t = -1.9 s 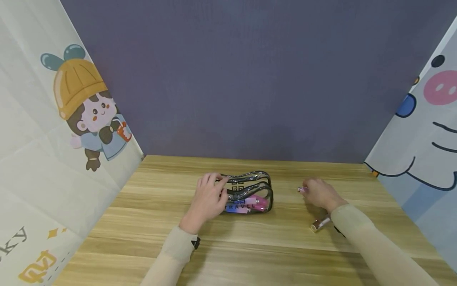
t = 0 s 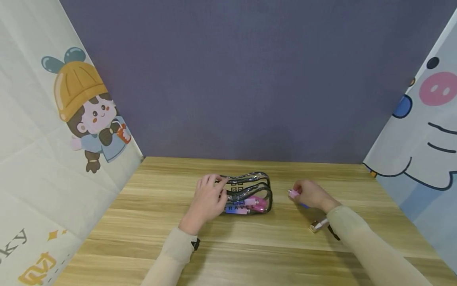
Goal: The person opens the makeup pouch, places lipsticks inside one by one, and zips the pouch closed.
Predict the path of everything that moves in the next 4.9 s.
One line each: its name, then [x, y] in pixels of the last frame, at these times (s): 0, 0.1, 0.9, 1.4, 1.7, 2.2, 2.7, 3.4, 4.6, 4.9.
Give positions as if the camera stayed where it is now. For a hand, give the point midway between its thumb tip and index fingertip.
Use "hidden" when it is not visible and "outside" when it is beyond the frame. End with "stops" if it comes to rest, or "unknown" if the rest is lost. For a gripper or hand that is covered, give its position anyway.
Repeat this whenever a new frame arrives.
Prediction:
pink and blue lipstick: [298, 199] [298, 198] [287, 192] [285, 188] [283, 185] [279, 178] [273, 172] [264, 169] [253, 172] [252, 174]
right hand: [297, 197] [296, 196] [285, 189] [283, 184] [281, 181] [279, 174] [273, 170] [265, 166] [254, 170] [253, 172]

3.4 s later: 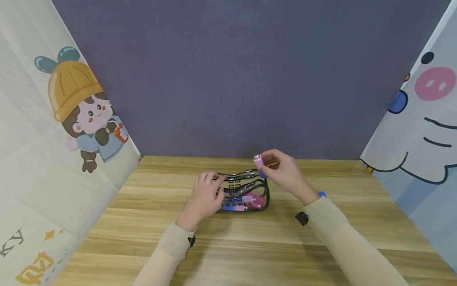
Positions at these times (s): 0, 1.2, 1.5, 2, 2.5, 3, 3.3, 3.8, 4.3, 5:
pink and blue lipstick: [260, 166] [249, 170] [249, 172] [246, 174] [246, 178] [248, 189] [245, 196] stops
right hand: [261, 164] [251, 168] [249, 170] [247, 174] [245, 178] [243, 180] [244, 179] [248, 179] [261, 178] [281, 185]

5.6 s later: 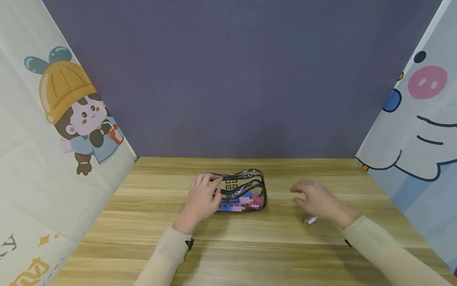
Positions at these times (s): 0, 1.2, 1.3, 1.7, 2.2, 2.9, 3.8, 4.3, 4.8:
gold and silver lipstick: [311, 220] [311, 221] [311, 221] [308, 219] [303, 216] [297, 211] [288, 198] [284, 189] [280, 181]
right hand: [295, 198] [312, 224] [311, 225] [310, 225] [306, 222] [296, 216] [285, 200] [280, 191] [276, 184]

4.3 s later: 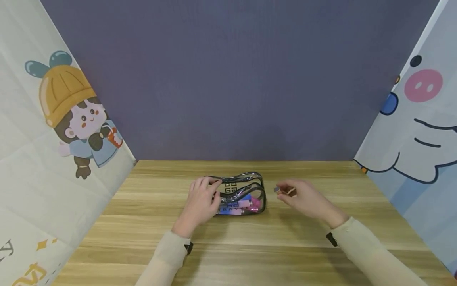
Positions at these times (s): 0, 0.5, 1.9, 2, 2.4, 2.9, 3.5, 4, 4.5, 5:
gold and silver lipstick: [283, 191] [279, 184] [263, 169] [262, 168] [258, 164] [253, 166] [250, 168] [246, 172] [242, 180] [241, 182]
right hand: [280, 194] [275, 186] [262, 168] [261, 166] [258, 160] [253, 163] [250, 167] [246, 173] [241, 180] [240, 182]

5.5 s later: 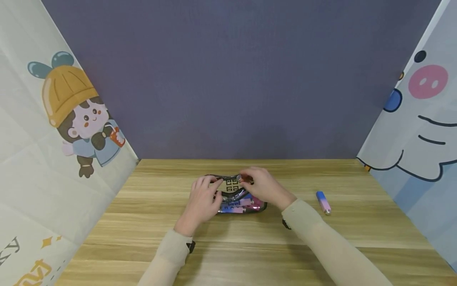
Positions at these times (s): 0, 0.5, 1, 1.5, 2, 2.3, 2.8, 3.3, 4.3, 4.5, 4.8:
gold and silver lipstick: [241, 181] [237, 191] hidden hidden hidden hidden hidden hidden hidden hidden hidden
right hand: [241, 181] [241, 182] [247, 182] [261, 183] [273, 188] [282, 192] [295, 195] [309, 195] [324, 201] [325, 203] [325, 206]

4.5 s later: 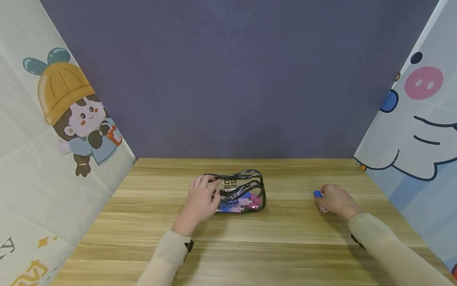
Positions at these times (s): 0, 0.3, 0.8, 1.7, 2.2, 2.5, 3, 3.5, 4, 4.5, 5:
pink and blue lipstick: [321, 200] [320, 200] [314, 198] [299, 192] [291, 188] [289, 186] [284, 181] [280, 177] [275, 172] [269, 169] [261, 164]
right hand: [322, 202] [323, 204] [318, 201] [301, 192] [292, 188] [290, 185] [286, 181] [280, 177] [274, 172] [269, 169] [262, 164]

